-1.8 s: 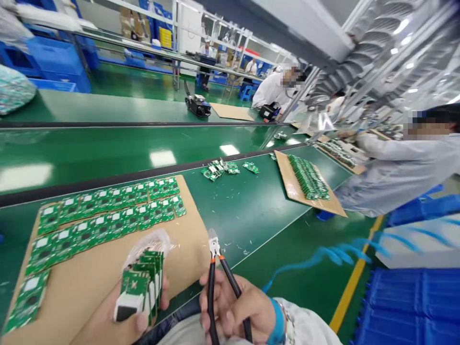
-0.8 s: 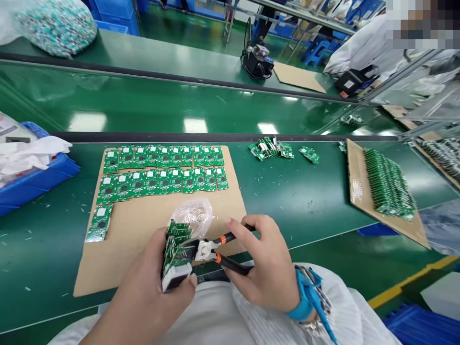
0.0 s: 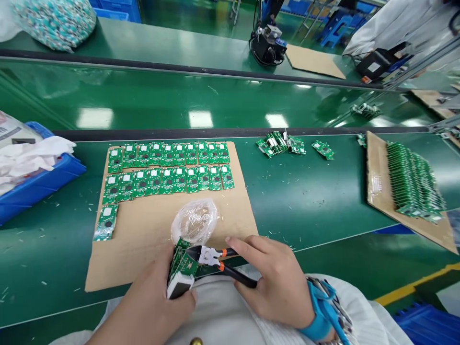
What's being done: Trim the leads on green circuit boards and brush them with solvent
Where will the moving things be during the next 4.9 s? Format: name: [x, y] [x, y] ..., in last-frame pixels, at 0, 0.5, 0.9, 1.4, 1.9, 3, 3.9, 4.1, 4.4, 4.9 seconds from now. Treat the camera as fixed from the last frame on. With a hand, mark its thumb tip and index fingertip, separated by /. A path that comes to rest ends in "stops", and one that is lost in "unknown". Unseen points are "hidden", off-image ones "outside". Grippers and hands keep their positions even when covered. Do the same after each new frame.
black and orange cutting pliers: [218, 259] [228, 249] [223, 251] [220, 244] [217, 240] [213, 236] [229, 235] [226, 238] stops
stack of green circuit boards: [183, 268] [181, 272] [186, 280] [187, 271] [187, 265] [187, 263] [189, 273] [187, 278] stops
left hand: [191, 281]/[192, 262] [190, 287]/[189, 247] [190, 292]/[195, 247] [194, 284]/[195, 249] [197, 275]/[193, 250] [193, 271]/[191, 243] [190, 284]/[195, 240] [185, 290]/[195, 246] stops
right hand: [242, 272]/[226, 242] [245, 250]/[239, 222] [241, 249]/[236, 224] [244, 239]/[233, 226] [239, 236]/[231, 221] [232, 237]/[225, 219] [243, 235]/[240, 215] [241, 237]/[240, 219] [242, 234]/[240, 218] [242, 232]/[239, 218]

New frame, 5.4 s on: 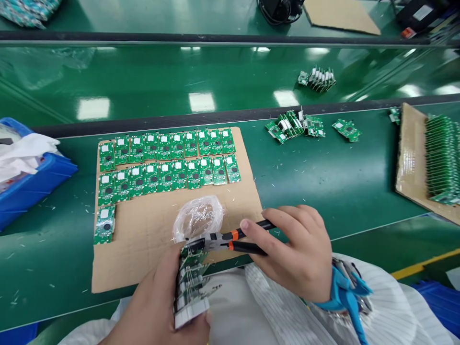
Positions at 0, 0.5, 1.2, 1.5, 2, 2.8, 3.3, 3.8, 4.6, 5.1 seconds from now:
black and orange cutting pliers: [226, 241] [223, 241] [228, 239] [242, 256] [237, 255] [221, 253] [228, 250] [241, 260] [231, 258] [229, 257]
stack of green circuit boards: [191, 286] [194, 282] [196, 277] [191, 277] [192, 280] [195, 273] [197, 270] [198, 279] [199, 275] [199, 272]
left hand: [192, 298]/[198, 246] [194, 292]/[195, 245] [197, 293]/[199, 243] [196, 292]/[196, 251] [194, 295]/[196, 249] [198, 288]/[194, 243] [199, 288]/[200, 244] [199, 297]/[201, 246] [201, 296]/[201, 247] [199, 290]/[197, 243]
right hand: [254, 230]/[240, 222] [242, 237]/[235, 221] [246, 239]/[241, 219] [261, 243]/[255, 229] [262, 242]/[250, 234] [251, 242]/[233, 230] [252, 243]/[240, 227] [262, 238]/[254, 238] [254, 238]/[243, 234] [259, 240]/[241, 231]

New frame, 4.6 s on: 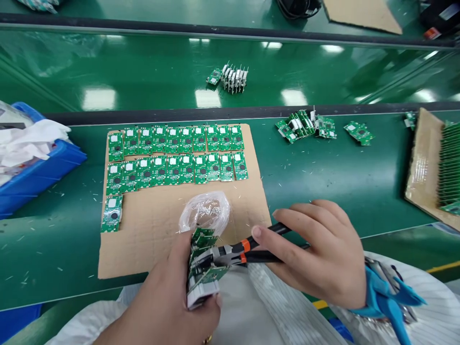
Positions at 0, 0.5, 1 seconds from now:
right hand: [263, 235]/[253, 230] [266, 237]/[250, 227] [259, 253]/[249, 235]

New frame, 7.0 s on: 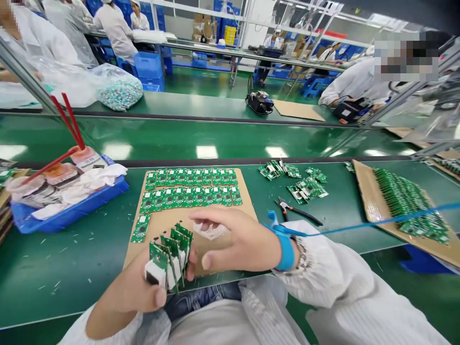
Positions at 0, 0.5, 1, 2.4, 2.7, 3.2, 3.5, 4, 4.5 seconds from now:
stack of green circuit boards: [170, 257] [153, 271] hidden [87, 297] [93, 296] [102, 289] [108, 283] [110, 281] [106, 286]
small green circuit board: hidden [176, 252] [162, 249] [159, 231] [159, 232] [155, 230] [155, 226] stops
small green circuit board: hidden hidden hidden hidden hidden hidden [129, 265] [147, 259] [174, 223]
left hand: [168, 293]/[198, 260] [139, 299]/[180, 274] unknown
right hand: [199, 272]/[187, 227] [157, 293]/[169, 258] [145, 280]/[153, 245] [157, 243]/[158, 221] [158, 246]/[156, 232] [155, 237]/[154, 228] [132, 275]/[120, 253] [152, 250]/[154, 251] [171, 219]/[166, 213]

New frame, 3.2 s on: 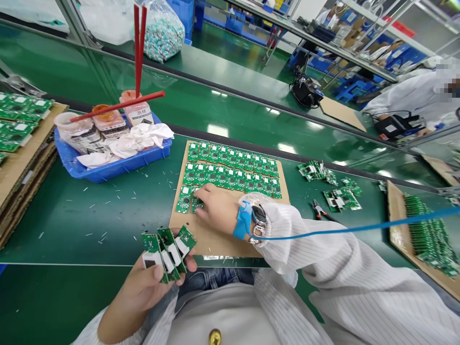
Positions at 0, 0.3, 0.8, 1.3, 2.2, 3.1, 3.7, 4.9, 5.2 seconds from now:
stack of green circuit boards: [167, 253] [174, 248] [176, 247] [170, 250] [190, 247] [207, 253] [200, 251] [220, 241] [219, 236]
small green circuit board: hidden [195, 235] [216, 233] [214, 199] stops
small green circuit board: hidden hidden hidden hidden hidden [242, 259] [225, 201] [230, 199] [230, 199]
left hand: [162, 264]/[179, 227] [175, 258]/[190, 212] [178, 254]/[190, 237] [176, 253]/[186, 236] [198, 256]/[204, 239] [218, 254]/[221, 246] [213, 249]/[216, 243] [240, 248]/[229, 247] [231, 232]/[227, 239]
right hand: [198, 210]/[195, 200] [201, 246]/[186, 221] [222, 226]/[221, 227] [212, 195]/[205, 188] [215, 226]/[199, 212] [244, 249]/[251, 246] [224, 191]/[220, 188] [229, 236]/[226, 231] [246, 238]/[247, 234]

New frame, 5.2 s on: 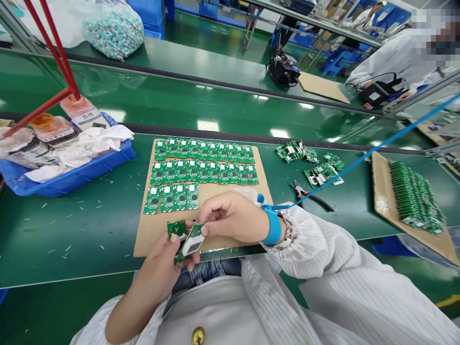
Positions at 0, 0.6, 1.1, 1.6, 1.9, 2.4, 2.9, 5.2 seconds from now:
stack of green circuit boards: [176, 236] [166, 232] [159, 230] [168, 228] [170, 229] [178, 231] [203, 223] [199, 208]
small green circuit board: [193, 241] [199, 231] [206, 198] [206, 197] stops
left hand: [184, 230]/[191, 236] [195, 232]/[182, 227] [177, 226]/[172, 223] [183, 226]/[179, 225] [184, 227]/[180, 225] [192, 229]/[189, 224] [198, 229]/[193, 204] [200, 328]/[224, 339]
right hand: [199, 234]/[202, 229] [204, 218]/[202, 210] [208, 187]/[206, 187] [212, 185]/[207, 182] [211, 207]/[213, 202] [203, 210]/[207, 208] [205, 209]/[208, 208] [197, 210]/[196, 206]

